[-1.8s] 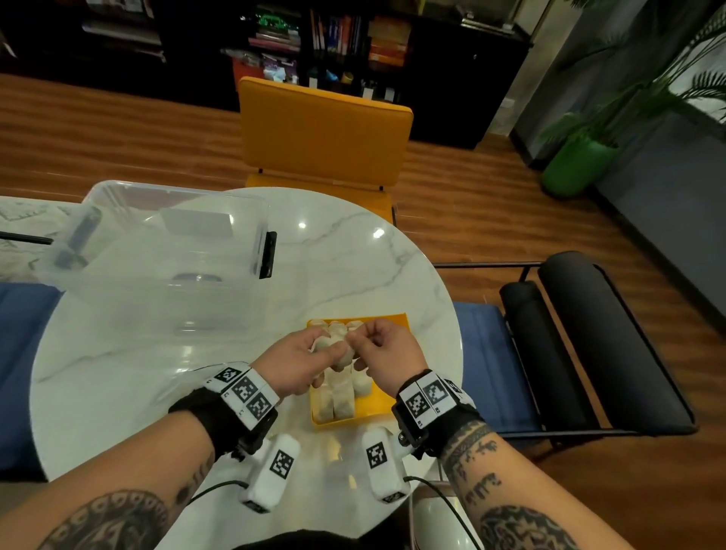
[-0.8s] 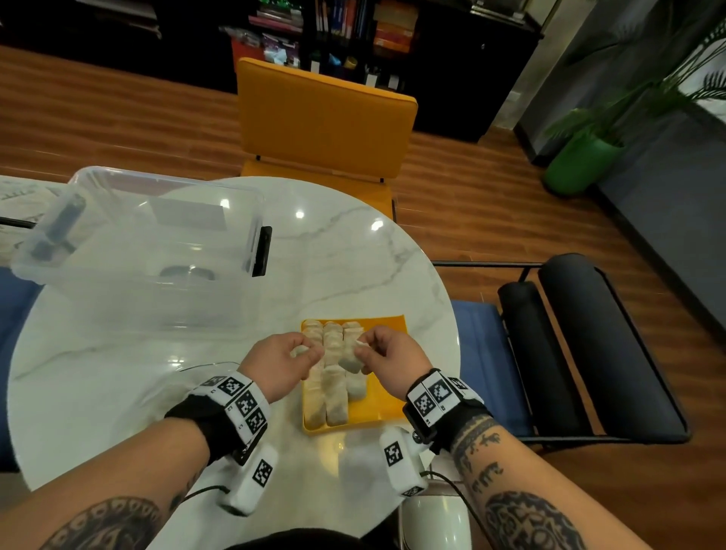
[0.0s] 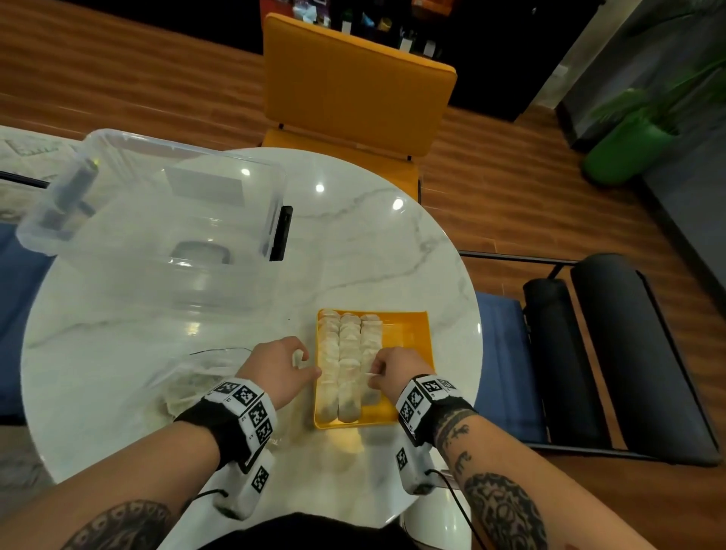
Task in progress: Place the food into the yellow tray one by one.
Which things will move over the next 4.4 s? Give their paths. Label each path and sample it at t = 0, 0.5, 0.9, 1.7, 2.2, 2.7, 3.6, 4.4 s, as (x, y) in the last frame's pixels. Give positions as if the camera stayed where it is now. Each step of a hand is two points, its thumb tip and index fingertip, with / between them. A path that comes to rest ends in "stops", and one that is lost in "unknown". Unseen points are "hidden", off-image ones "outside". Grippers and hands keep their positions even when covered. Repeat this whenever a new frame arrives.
small whitish food pouch: hidden (326, 351) (347, 348) (370, 369) (374, 406) stops
left hand: (319, 364)/(306, 356) (334, 359)/(325, 314) (353, 359)/(352, 343) (350, 354)/(348, 353) (321, 365)/(313, 354) (320, 360)/(313, 353) (359, 335)/(365, 335) (357, 338)/(354, 342)
right hand: (372, 380)/(375, 374) (351, 353)/(357, 345) (358, 345)/(358, 350) (371, 353)/(374, 352) (376, 396)/(374, 391) (372, 395)/(374, 382) (355, 351)/(362, 352) (360, 346)/(365, 339)

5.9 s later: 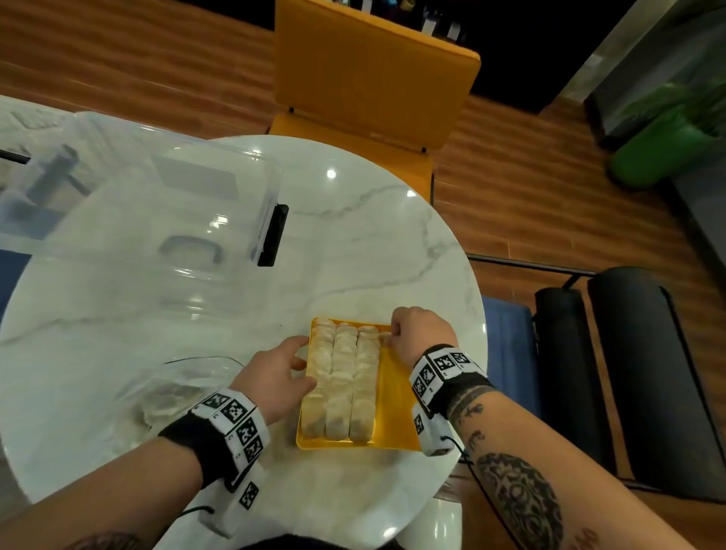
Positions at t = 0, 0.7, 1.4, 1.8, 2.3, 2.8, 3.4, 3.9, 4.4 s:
small whitish food pouch: hidden hidden hidden hidden hidden hidden hidden (169, 384) (250, 373)
left hand: (315, 378)/(310, 335) (313, 369)/(302, 334) (202, 429)/(209, 387) (221, 419)/(228, 386) (208, 427)/(203, 386) (206, 399)/(205, 396) (188, 354)/(184, 385) (176, 340)/(164, 369) (242, 322)/(250, 350)
right hand: (391, 332)/(396, 332) (390, 335)/(401, 333) (334, 434)/(342, 439) (335, 434)/(341, 437) (334, 431)/(341, 437) (334, 432)/(341, 436) (335, 432)/(343, 441) (336, 432)/(342, 439) (316, 407)/(320, 405)

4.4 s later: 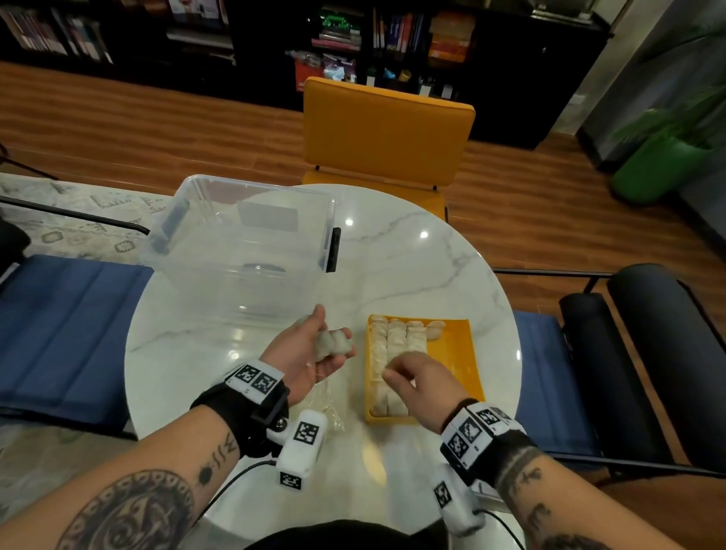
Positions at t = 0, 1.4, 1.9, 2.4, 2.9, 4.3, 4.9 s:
small whitish food pouch: (332, 342) (409, 327) (417, 357) (436, 338) stops
small whitish food pouch: hidden hidden hidden hidden hidden (386, 352) (412, 330)
left hand: (325, 304)/(331, 325) (403, 318)/(398, 327) (404, 347)/(401, 345) (379, 357)/(364, 344) (379, 358)/(364, 344) (393, 348)/(393, 337) (406, 331)/(400, 333)
right hand: (384, 371)/(385, 374) (410, 333)/(417, 335) (424, 353)/(425, 354) (444, 338)/(440, 336) (445, 327)/(447, 325) (411, 374)/(407, 365) (427, 331)/(430, 335)

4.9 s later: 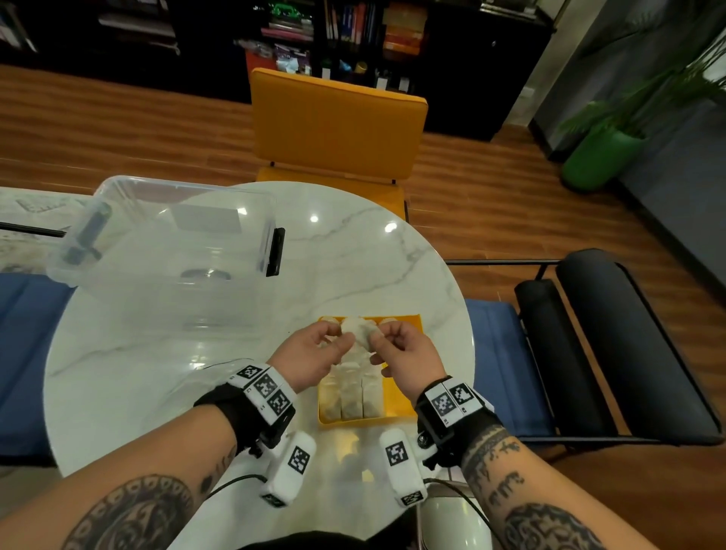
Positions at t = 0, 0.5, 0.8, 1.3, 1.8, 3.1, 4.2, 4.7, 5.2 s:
small whitish food pouch: (358, 332) (356, 368) (378, 352) (388, 349) (387, 344) hidden hidden (392, 348) (392, 348)
small whitish food pouch: hidden hidden hidden hidden hidden (363, 348) (388, 356) (392, 361) (392, 361)
left hand: (352, 334)/(347, 336) (360, 356)/(351, 364) (342, 344)/(336, 346) (327, 361)/(314, 349) (328, 363)/(313, 352) (349, 351)/(346, 348) (325, 379)/(314, 345) stops
right hand: (372, 333)/(376, 337) (356, 355)/(355, 346) (380, 340)/(381, 340) (397, 342)/(394, 341) (391, 332)/(397, 329) (375, 339)/(376, 333) (392, 337)/(392, 338) (411, 348)/(404, 334) (396, 370)/(398, 357)

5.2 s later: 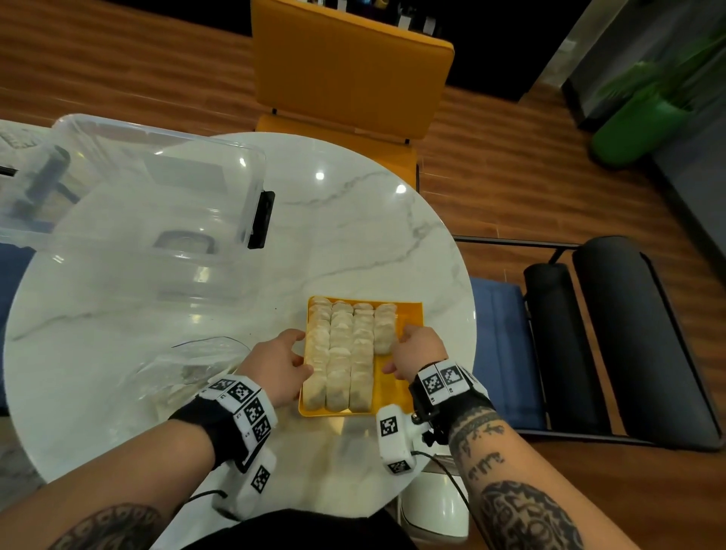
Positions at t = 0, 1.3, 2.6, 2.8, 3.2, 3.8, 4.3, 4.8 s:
small whitish food pouch: hidden hidden (159, 373) (166, 377) (231, 364) (291, 340) (325, 356) (397, 342)
left hand: (310, 363)/(305, 331) (192, 389)/(195, 393) (173, 330)/(179, 343) (183, 331)/(189, 348) (239, 328)/(248, 336) (270, 308)/(293, 360) (316, 368)/(312, 364) (306, 353)/(296, 340)
right hand: (389, 359)/(392, 345) (357, 409)/(360, 417) (356, 409)/(357, 418) (357, 409)/(358, 416) (341, 399)/(347, 390) (298, 343)/(299, 353) (322, 361)/(329, 344) (405, 334)/(401, 334)

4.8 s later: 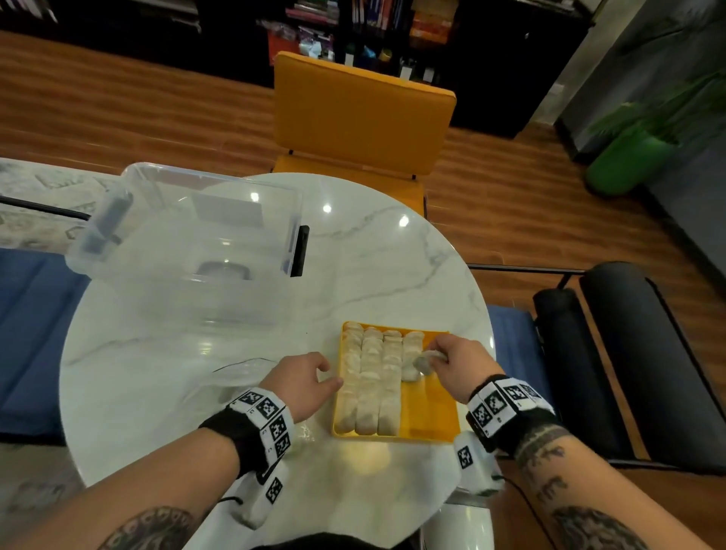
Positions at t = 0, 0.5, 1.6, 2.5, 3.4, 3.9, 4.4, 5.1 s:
small whitish food pouch: (425, 363) (413, 379) hidden hidden hidden (410, 377) stops
small whitish food pouch: hidden hidden (325, 380) (370, 413) (414, 393) stops
left hand: (341, 373)/(329, 362) (345, 382)/(331, 369) (330, 344)/(338, 362) (370, 419)/(365, 407) (344, 386)/(332, 374) (343, 389)/(334, 377) stops
right hand: (433, 354)/(429, 355) (416, 374)/(415, 370) (384, 386)/(387, 379) (374, 406)/(378, 406) (419, 385)/(418, 382) (418, 377)/(417, 373) (431, 372)/(435, 361) (425, 369)/(420, 364)

